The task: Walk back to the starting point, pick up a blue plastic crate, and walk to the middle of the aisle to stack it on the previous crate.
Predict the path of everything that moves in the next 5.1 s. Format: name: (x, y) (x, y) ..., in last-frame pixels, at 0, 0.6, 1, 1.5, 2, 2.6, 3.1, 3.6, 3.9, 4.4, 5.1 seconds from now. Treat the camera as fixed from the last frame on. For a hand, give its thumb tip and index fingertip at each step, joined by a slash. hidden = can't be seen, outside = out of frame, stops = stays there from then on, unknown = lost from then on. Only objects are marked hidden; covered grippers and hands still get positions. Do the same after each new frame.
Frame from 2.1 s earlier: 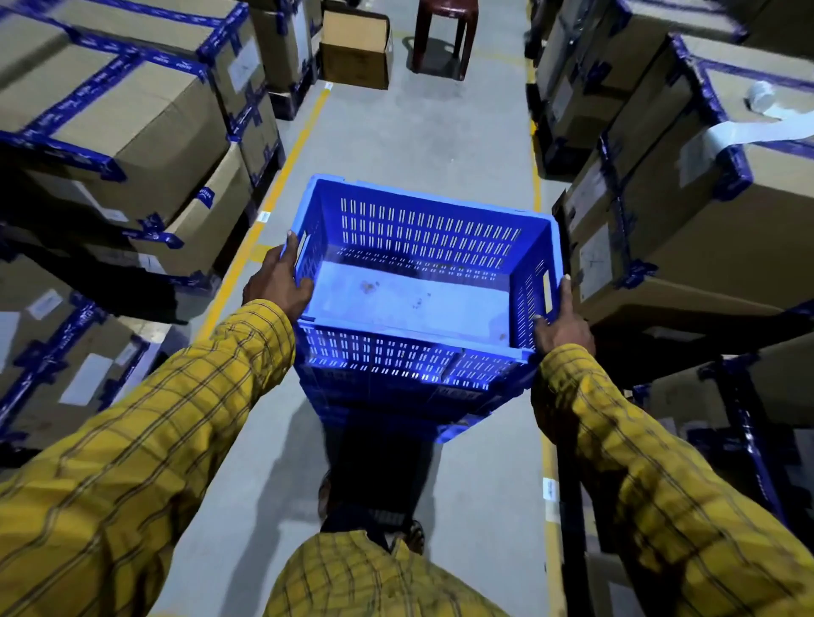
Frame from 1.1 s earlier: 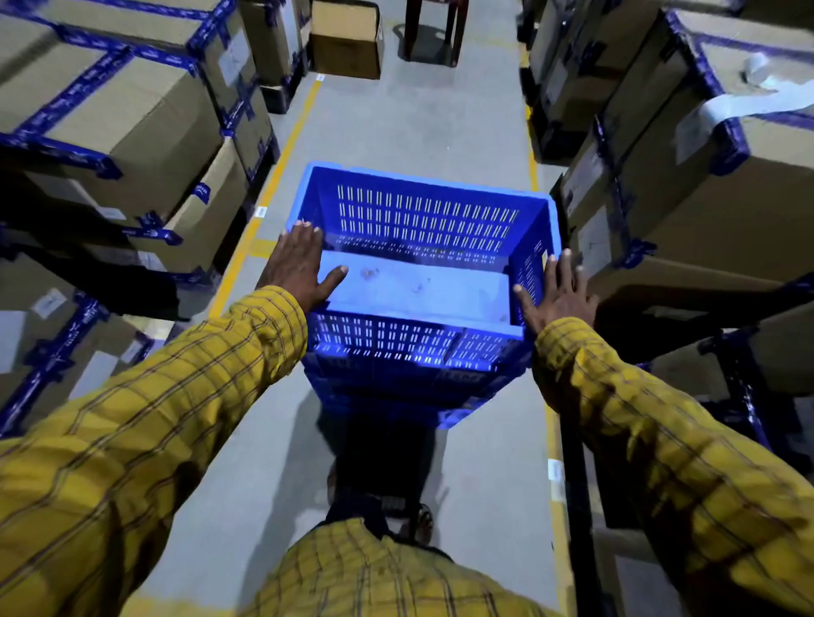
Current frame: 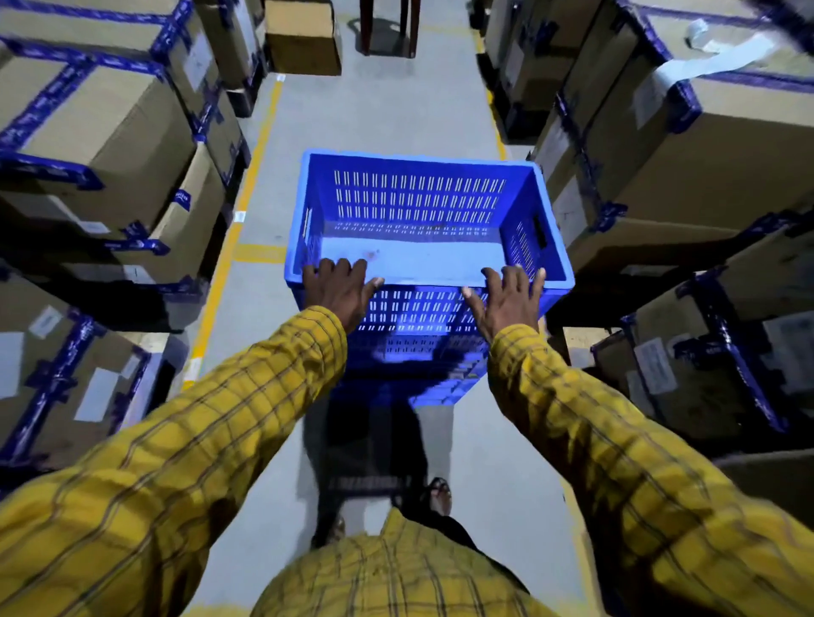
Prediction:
left hand: (377, 279)/(358, 272) (369, 314)/(371, 258) (375, 384)/(403, 326) (473, 583)/(523, 532) outside unknown
right hand: (468, 288)/(488, 279) (452, 352)/(481, 291) (490, 486)/(536, 442) outside outside unknown

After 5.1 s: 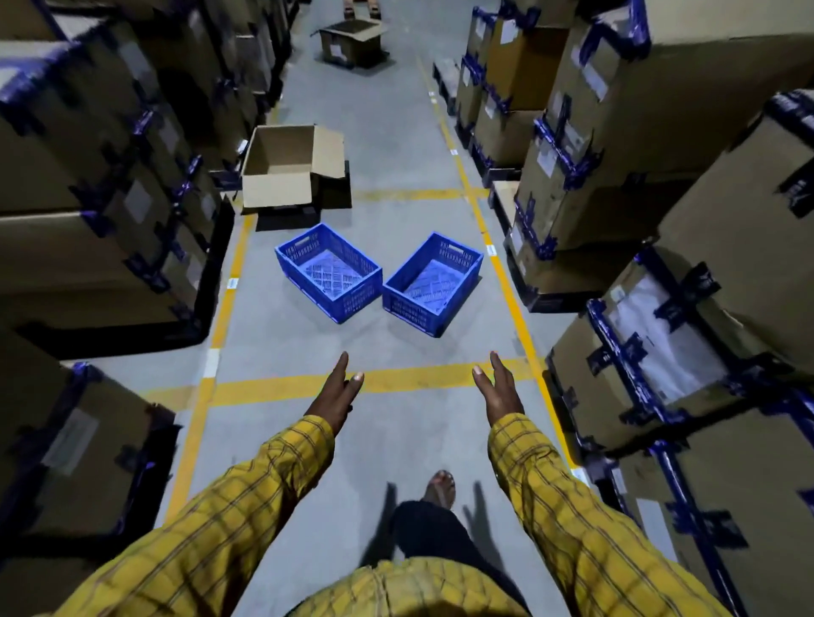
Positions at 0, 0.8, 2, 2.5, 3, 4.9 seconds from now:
blue plastic crate with lattice bottom: (432, 284) (432, 284) (432, 284) (431, 286) (433, 289) (378, 145)
left hand: (360, 373)/(346, 351) (419, 210)/(403, 203) (426, 275)/(411, 266) (415, 295)/(401, 284) (405, 294)/(393, 287) (315, 150)/(295, 121)
right hand: (475, 369)/(491, 352) (472, 187)/(483, 184) (453, 246)/(457, 235) (452, 257)/(447, 244) (461, 262)/(458, 250) (433, 108)/(422, 94)

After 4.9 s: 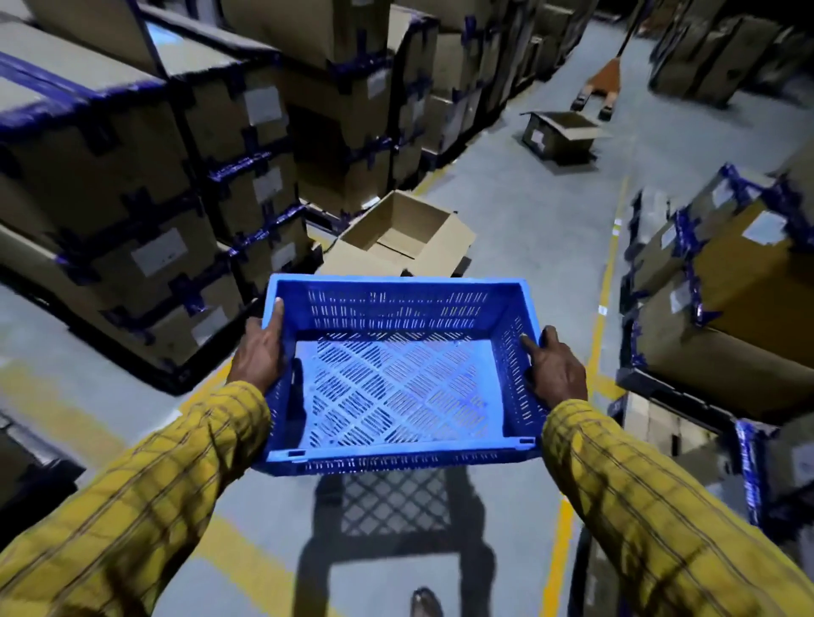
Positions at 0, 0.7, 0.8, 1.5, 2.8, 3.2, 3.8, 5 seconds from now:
blue plastic crate with lattice bottom: (401, 378) (328, 351) (314, 359) (96, 504) hidden hidden hidden hidden
left hand: (281, 354)/(277, 300) (140, 350)/(113, 320) (107, 362)/(83, 340) outside unknown
right hand: (532, 366)/(528, 331) (433, 270)/(435, 236) (418, 259)/(420, 240) (232, 301)/(232, 327) unknown

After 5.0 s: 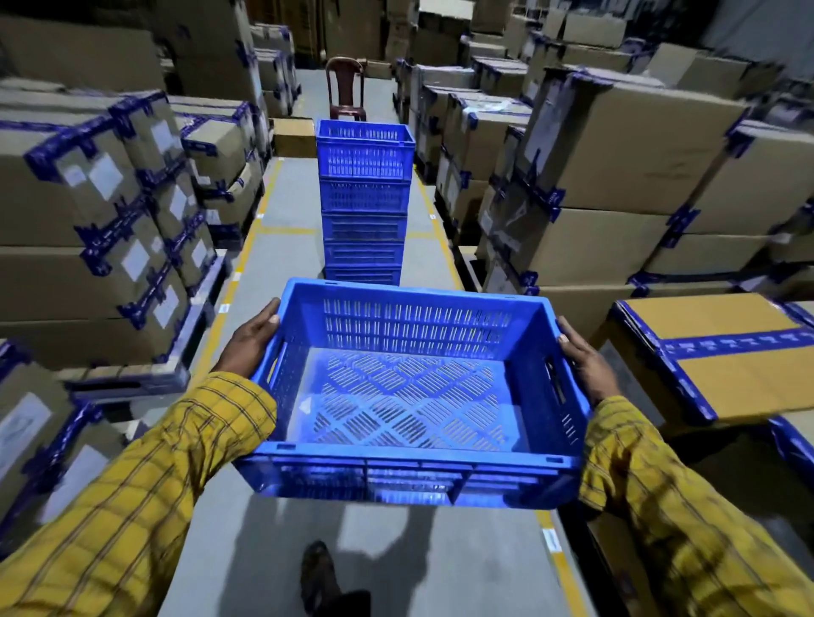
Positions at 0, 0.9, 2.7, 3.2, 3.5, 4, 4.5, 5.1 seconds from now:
blue plastic crate with lattice bottom: (413, 394) (385, 246) (370, 134) (369, 133) (368, 133) (367, 133) (365, 124) (366, 126)
left hand: (279, 317)/(280, 299) (305, 185)/(300, 166) (324, 88)/(324, 80) unknown
right hand: (559, 334)/(559, 319) (461, 196)/(466, 176) (416, 90)/(418, 83) unknown

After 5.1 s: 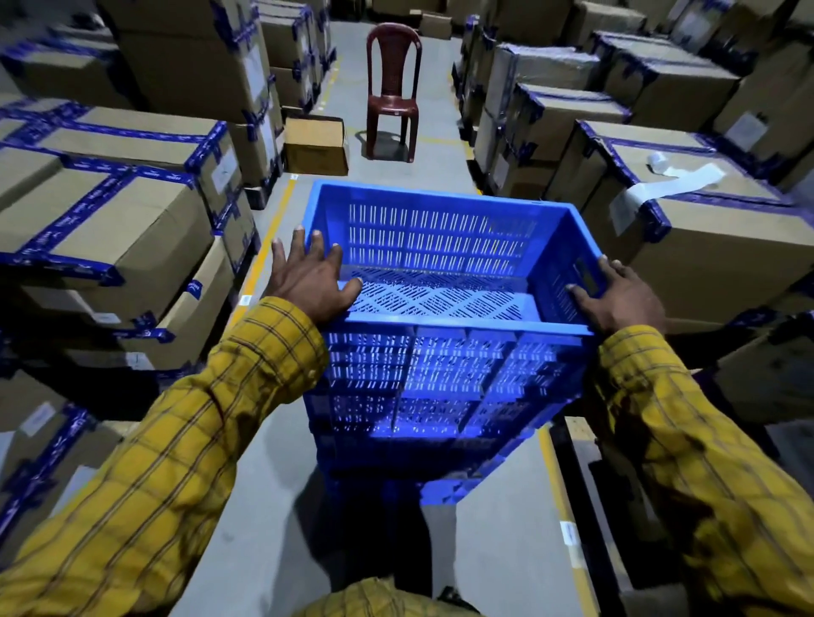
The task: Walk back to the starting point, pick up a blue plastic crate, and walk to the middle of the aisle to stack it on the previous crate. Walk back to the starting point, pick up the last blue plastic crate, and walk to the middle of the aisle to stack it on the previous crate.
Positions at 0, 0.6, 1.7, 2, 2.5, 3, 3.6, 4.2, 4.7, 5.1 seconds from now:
left hand: (358, 276)/(335, 245) (412, 296)/(368, 317) (433, 326)/(413, 311) (418, 412)/(418, 342) (461, 549)/(460, 465) outside unknown
right hand: (573, 286)/(603, 259) (507, 327)/(549, 332) (518, 328)/(556, 313) (533, 399)/(573, 338) (562, 601)/(623, 546) outside unknown

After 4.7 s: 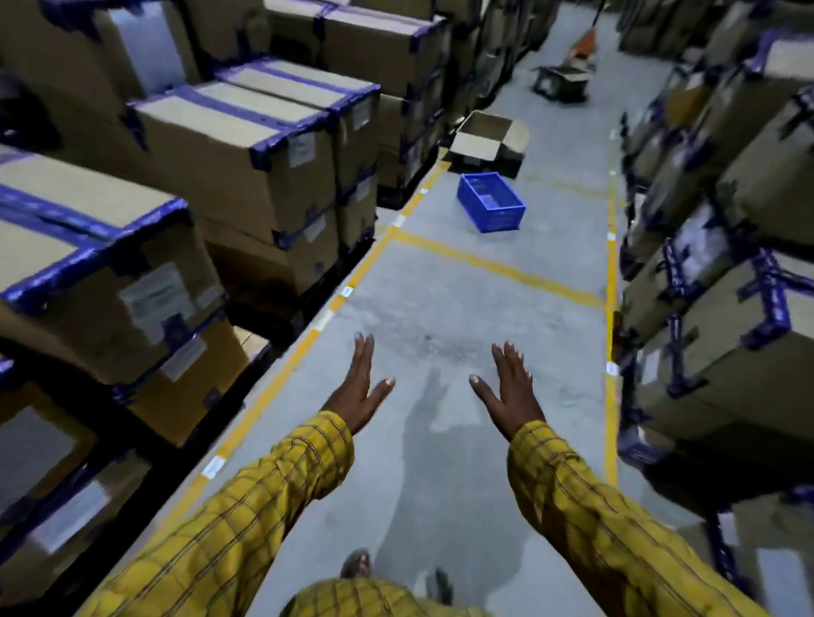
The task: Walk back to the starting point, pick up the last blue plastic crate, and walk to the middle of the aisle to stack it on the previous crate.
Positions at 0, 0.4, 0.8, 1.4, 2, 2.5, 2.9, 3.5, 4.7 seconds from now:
left hand: (391, 377)/(370, 334) (432, 290)/(424, 257) (474, 218)/(463, 201) (483, 144)/(471, 142) (495, 111)/(486, 112) (516, 99)/(506, 101) (519, 94)/(509, 98) (512, 87)/(501, 92) (527, 106)/(520, 116)
right hand: (475, 377)/(496, 344) (508, 302)/(534, 288) (547, 233)/(564, 230) (545, 160)/(557, 161) (547, 120)/(557, 126) (560, 99)/(566, 104) (556, 86)/(560, 90) (538, 80)/(538, 84) (520, 91)/(512, 97)

